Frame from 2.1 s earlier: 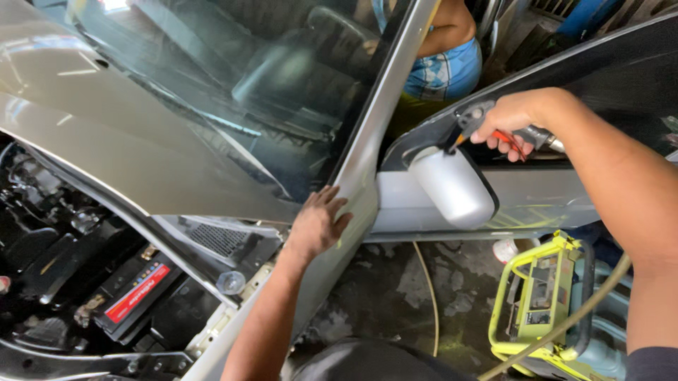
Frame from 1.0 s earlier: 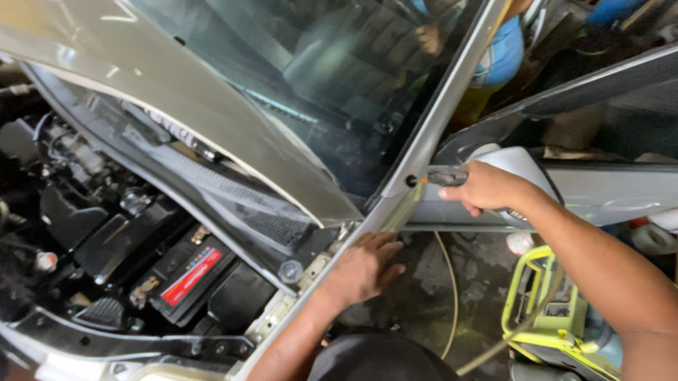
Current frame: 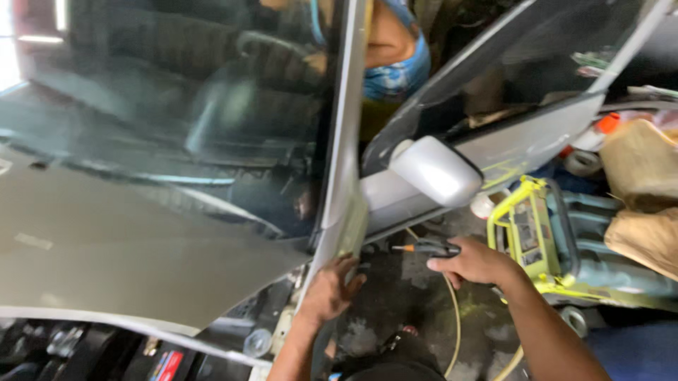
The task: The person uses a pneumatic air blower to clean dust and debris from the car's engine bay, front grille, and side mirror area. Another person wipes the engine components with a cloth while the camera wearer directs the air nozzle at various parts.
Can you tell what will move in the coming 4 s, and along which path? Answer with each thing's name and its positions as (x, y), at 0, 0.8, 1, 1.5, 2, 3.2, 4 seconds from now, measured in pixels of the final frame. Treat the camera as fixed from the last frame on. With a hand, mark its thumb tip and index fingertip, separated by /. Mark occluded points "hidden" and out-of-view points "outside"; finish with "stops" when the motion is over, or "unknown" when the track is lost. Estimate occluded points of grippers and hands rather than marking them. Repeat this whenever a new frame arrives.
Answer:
pneumatic air blow gun with hose: (436, 249) (561, 193) (547, 173) (505, 156) (514, 178) (473, 250) (445, 241)
left hand: (363, 279)/(356, 259) (472, 162)/(469, 147) (473, 154)/(470, 140) (473, 154)/(471, 137) (451, 162)/(439, 150) (406, 219)/(404, 220) (372, 237)/(366, 236)
right hand: (432, 257)/(447, 267) (558, 204)/(554, 213) (549, 183)/(537, 189) (506, 164)/(504, 172) (511, 186)/(515, 197) (470, 258)/(471, 259) (444, 254)/(450, 258)

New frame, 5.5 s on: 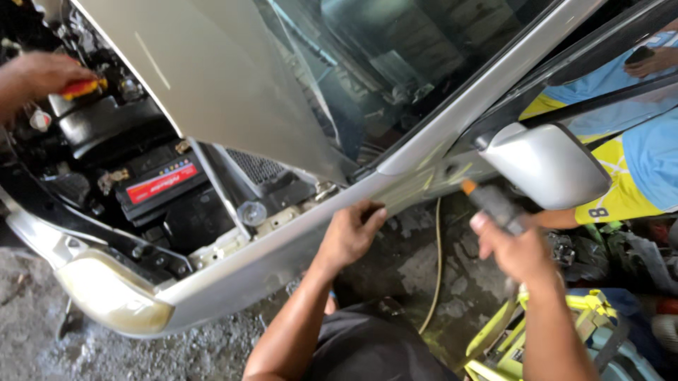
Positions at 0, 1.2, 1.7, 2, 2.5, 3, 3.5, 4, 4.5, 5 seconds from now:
pneumatic air blow gun with hose: (496, 207) (500, 273) (430, 278) (423, 260) (433, 242) (564, 276) (674, 348) outside outside outside
left hand: (383, 214)/(381, 208) (385, 227)/(382, 224) (353, 241)/(351, 235) (278, 224)/(269, 216) (327, 234)/(316, 219) (392, 245)/(392, 230) (491, 241)/(491, 225) (628, 249)/(616, 234) (639, 248)/(628, 231) (631, 248)/(603, 244)
right hand: (480, 220)/(480, 223) (487, 284)/(477, 270) (425, 291)/(434, 296) (417, 274)/(430, 284) (427, 258)/(441, 274) (543, 281)/(526, 268) (660, 337)/(629, 331) outside outside outside

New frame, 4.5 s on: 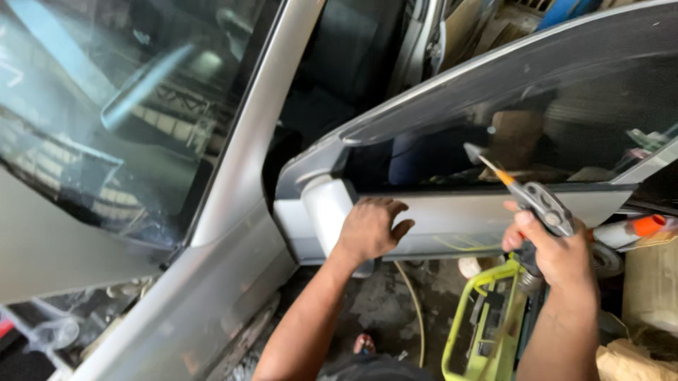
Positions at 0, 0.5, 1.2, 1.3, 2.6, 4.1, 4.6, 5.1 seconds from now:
pneumatic air blow gun with hose: (542, 208) (468, 212) (545, 242) (561, 237) (517, 224) (338, 343) outside outside
left hand: (412, 224)/(404, 211) (411, 226)/(397, 229) (410, 228)/(395, 233) (410, 230)/(394, 234) (407, 232)/(395, 235) (251, 367)/(250, 365) outside outside
right hand: (522, 213)/(514, 203) (454, 216)/(452, 215) (525, 245)/(528, 253) (540, 237)/(543, 248) (507, 241)/(499, 238) (347, 361)/(347, 351) outside outside

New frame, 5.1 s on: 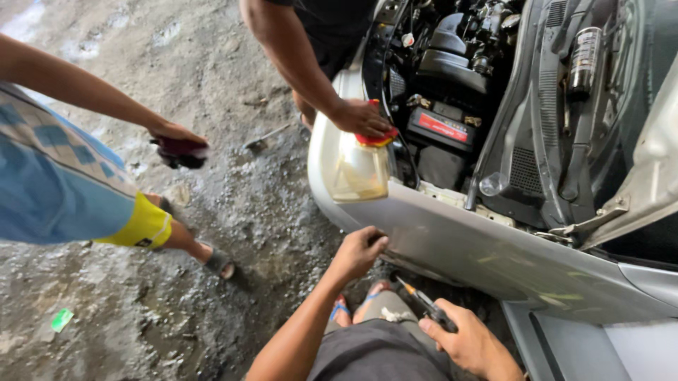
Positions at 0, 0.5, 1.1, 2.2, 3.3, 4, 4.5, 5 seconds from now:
pneumatic air blow gun with hose: (432, 309) (439, 245) (469, 189) (446, 176) (456, 155) (448, 170) (447, 172) (516, 229)
left hand: (385, 241)/(383, 238) (356, 220)/(355, 218) (384, 171)/(381, 171) (418, 141)/(422, 137) (417, 152)/(419, 146) stops
right hand: (423, 323)/(436, 329) (431, 257)/(440, 267) (459, 195)/(470, 199) (432, 172)/(440, 189) (442, 154)/(455, 169) (435, 169)/(444, 185) (436, 168)/(444, 184) (493, 220)/(489, 245)

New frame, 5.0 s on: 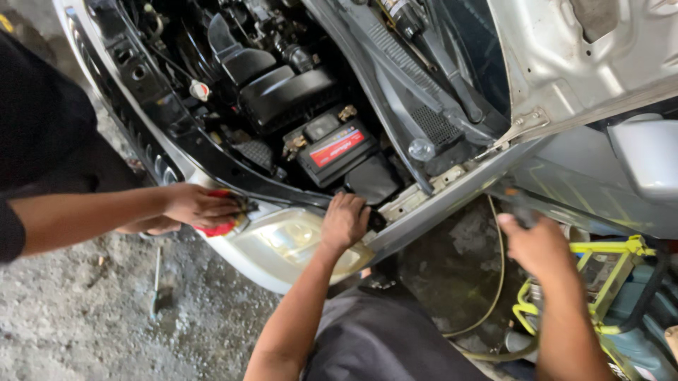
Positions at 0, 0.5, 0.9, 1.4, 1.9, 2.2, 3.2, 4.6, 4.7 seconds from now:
pneumatic air blow gun with hose: (521, 210) (515, 252) (515, 279) (492, 310) (509, 307) (568, 277) (612, 175) outside outside
left hand: (368, 209)/(364, 204) (424, 207)/(423, 199) (472, 220)/(472, 213) (472, 244)/(469, 246) (459, 236)/(454, 241) (509, 208)/(501, 210) (558, 162)/(565, 125) (557, 175)/(570, 143) (557, 174)/(572, 143)
right hand: (502, 219)/(514, 235) (500, 257)/(506, 277) (500, 286)/(504, 299) (485, 323)/(488, 317) (500, 313)/(500, 312) (550, 279)/(542, 287) (599, 179)/(596, 191) outside outside

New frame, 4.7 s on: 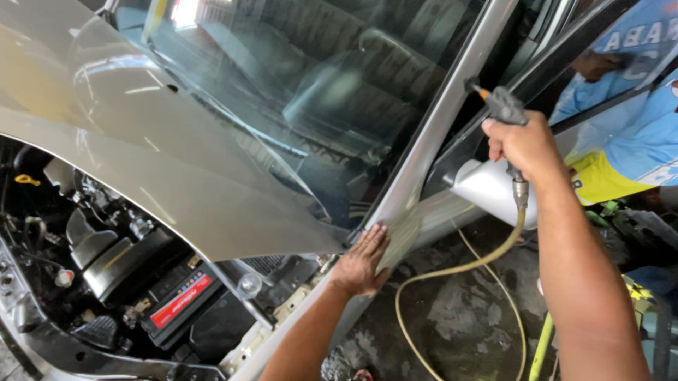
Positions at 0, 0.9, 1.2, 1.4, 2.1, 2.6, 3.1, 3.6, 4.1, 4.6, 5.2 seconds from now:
pneumatic air blow gun with hose: (505, 110) (456, 333) (443, 343) (429, 347) outside outside outside outside outside outside outside
left hand: (387, 273)/(388, 237) (385, 275)/(386, 244) (384, 282)/(386, 254) (365, 312)/(368, 288) outside outside outside outside outside outside outside
right hand: (491, 118)/(494, 131) (440, 331)/(446, 348) (433, 347)/(439, 357) (421, 358)/(428, 365) outside outside outside outside outside outside outside

